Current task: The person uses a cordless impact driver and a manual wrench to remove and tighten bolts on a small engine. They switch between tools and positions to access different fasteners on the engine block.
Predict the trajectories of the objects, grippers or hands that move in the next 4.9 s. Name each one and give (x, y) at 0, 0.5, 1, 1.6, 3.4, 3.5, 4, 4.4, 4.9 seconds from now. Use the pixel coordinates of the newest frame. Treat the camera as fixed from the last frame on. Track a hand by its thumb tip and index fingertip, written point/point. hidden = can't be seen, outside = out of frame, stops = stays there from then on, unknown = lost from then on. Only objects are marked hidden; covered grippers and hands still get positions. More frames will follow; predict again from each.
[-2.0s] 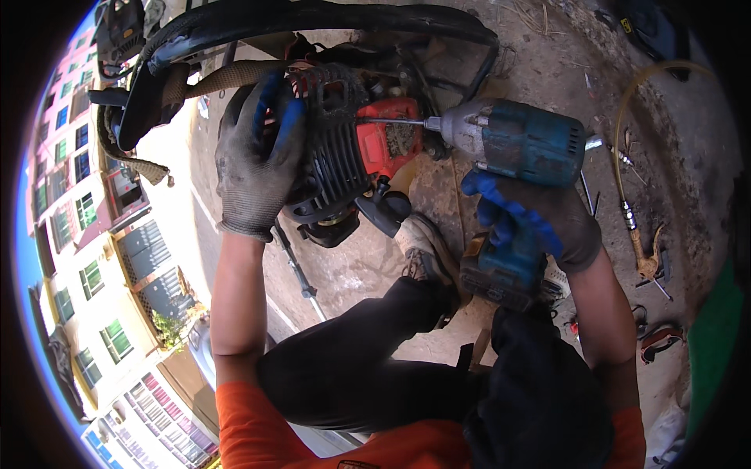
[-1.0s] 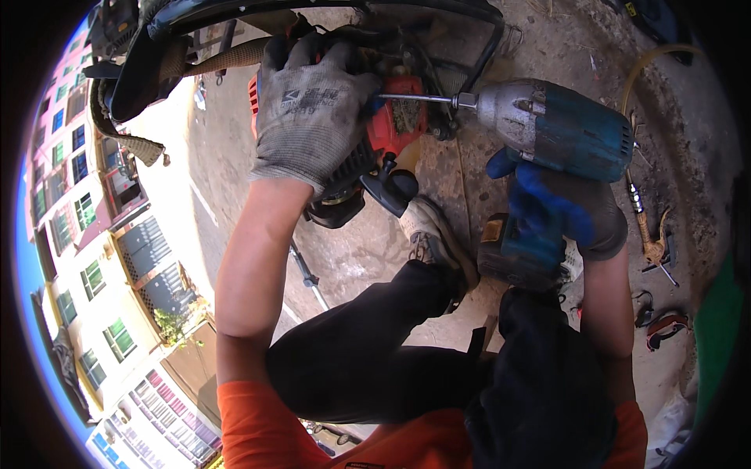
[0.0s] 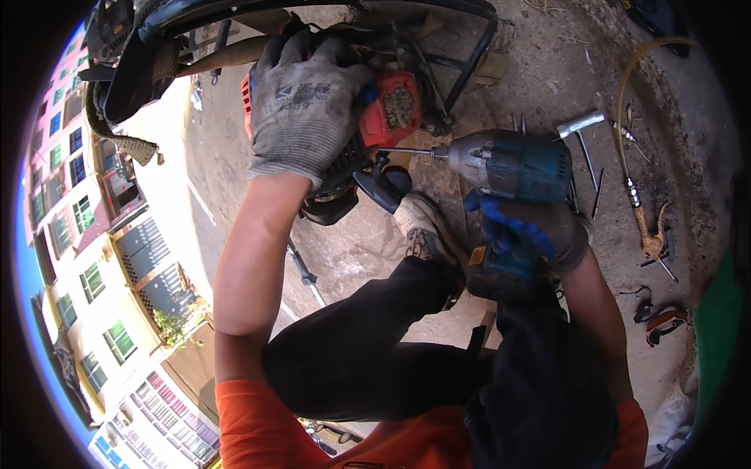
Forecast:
teal cordless impact driver: (514, 165) (500, 187) (508, 179) (513, 181) (661, 206) (662, 205) (638, 225) (656, 240) (664, 246)
red and black engine with backpack frame: (345, 122) (343, 124) (343, 125) (345, 124) (336, 107) stops
left hand: (357, 94)/(360, 72) (358, 90)/(359, 70) (368, 88)/(364, 70) (365, 87)/(365, 66) (493, 159)/(536, 142) (495, 154)/(539, 139) (495, 162)/(541, 157) (513, 174)/(556, 148) (531, 189)/(567, 162)
right hand: (493, 209)/(478, 189) (476, 231)/(471, 196) (481, 227)/(476, 197) (487, 229)/(482, 195) (636, 242)/(624, 189) (635, 244)/(624, 190) (632, 209)/(625, 201) (642, 231)/(628, 212) (656, 237)/(634, 221)

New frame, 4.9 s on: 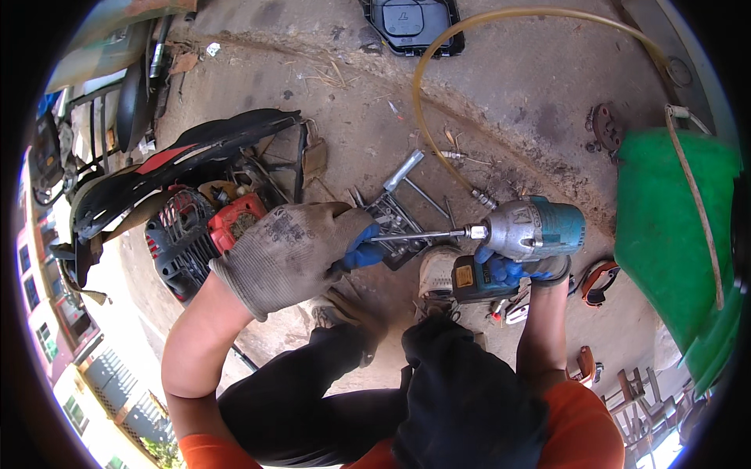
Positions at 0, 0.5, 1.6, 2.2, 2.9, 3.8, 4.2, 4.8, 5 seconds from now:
teal cordless impact driver: (534, 230) (524, 237) (564, 201) (543, 220) (534, 235) (534, 234) (551, 239) (364, 235) (364, 240)
left hand: (334, 262)/(358, 227) (345, 252)/(368, 225) (517, 66)/(533, 84) (491, 72)/(505, 65) (479, 58)/(512, 58) (497, 44)/(510, 43) (485, 63)/(465, 58) (132, 286)/(123, 265) (163, 264)/(147, 239)
right hand: (518, 228)/(493, 226) (522, 220)/(493, 228) (533, 198)/(517, 180) (502, 223)/(497, 199) (489, 236)/(489, 205) (491, 237)/(487, 205) (516, 248)/(498, 216) (342, 272)/(337, 257) (340, 274)/(339, 261)

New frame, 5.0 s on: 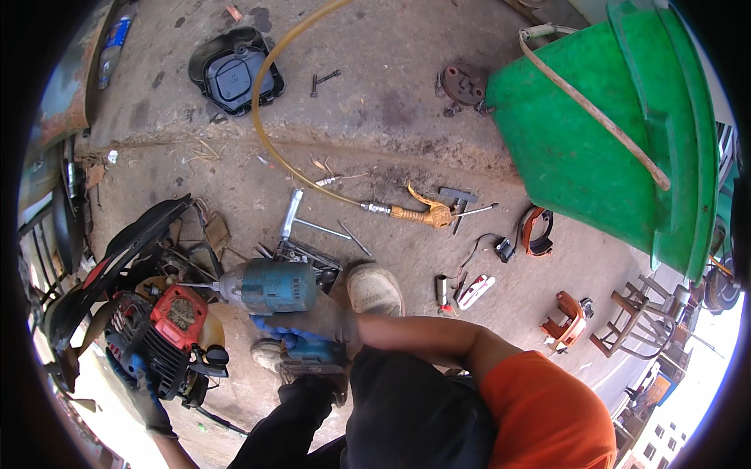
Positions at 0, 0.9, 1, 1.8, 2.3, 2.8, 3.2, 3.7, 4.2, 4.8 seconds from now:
teal cordless impact driver: (272, 287) (240, 272) (236, 274) (212, 272) (216, 272) (239, 264) (236, 302) (242, 292) (246, 282) (252, 282)
red and black engine with backpack frame: (155, 331) (150, 348) (149, 348) (147, 348) (147, 347) (145, 351) (144, 349) (147, 346) stops
left hand: (132, 365)/(113, 347) (141, 364)/(111, 347) (141, 366)/(111, 348) (136, 366)/(111, 344) (138, 366)/(110, 346) (141, 360)/(109, 345) (174, 361)/(152, 342) (172, 362)/(159, 344) (179, 366)/(164, 348) (182, 372)/(170, 353)
right hand: (262, 324)/(260, 314) (238, 306)/(236, 308) (235, 306)/(233, 308) (215, 311)/(219, 307) (217, 310)/(224, 308) (243, 302)/(239, 300) (247, 344)/(235, 338) (254, 332)/(243, 329) (256, 323)/(249, 322) (263, 320)/(256, 323)

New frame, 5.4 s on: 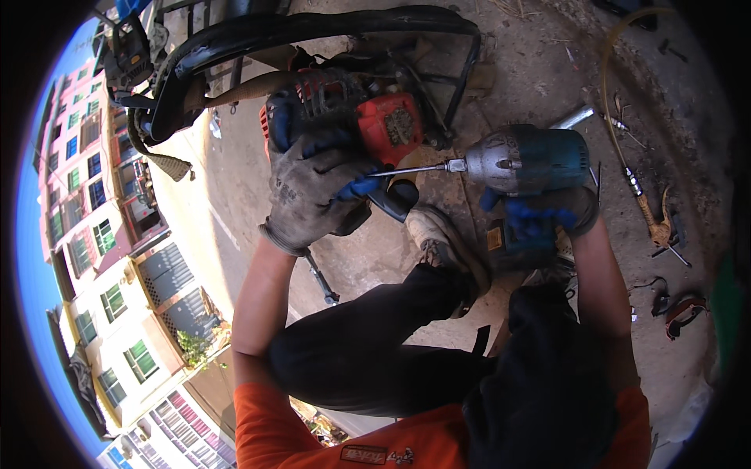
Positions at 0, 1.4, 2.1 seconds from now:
teal cordless impact driver: (528, 161) (504, 156) (501, 155)
left hand: (355, 196)/(366, 167) (299, 142)/(296, 117) (300, 137)/(298, 111)
right hand: (513, 210)/(492, 184) (488, 181)/(479, 179) (479, 191)/(474, 183)

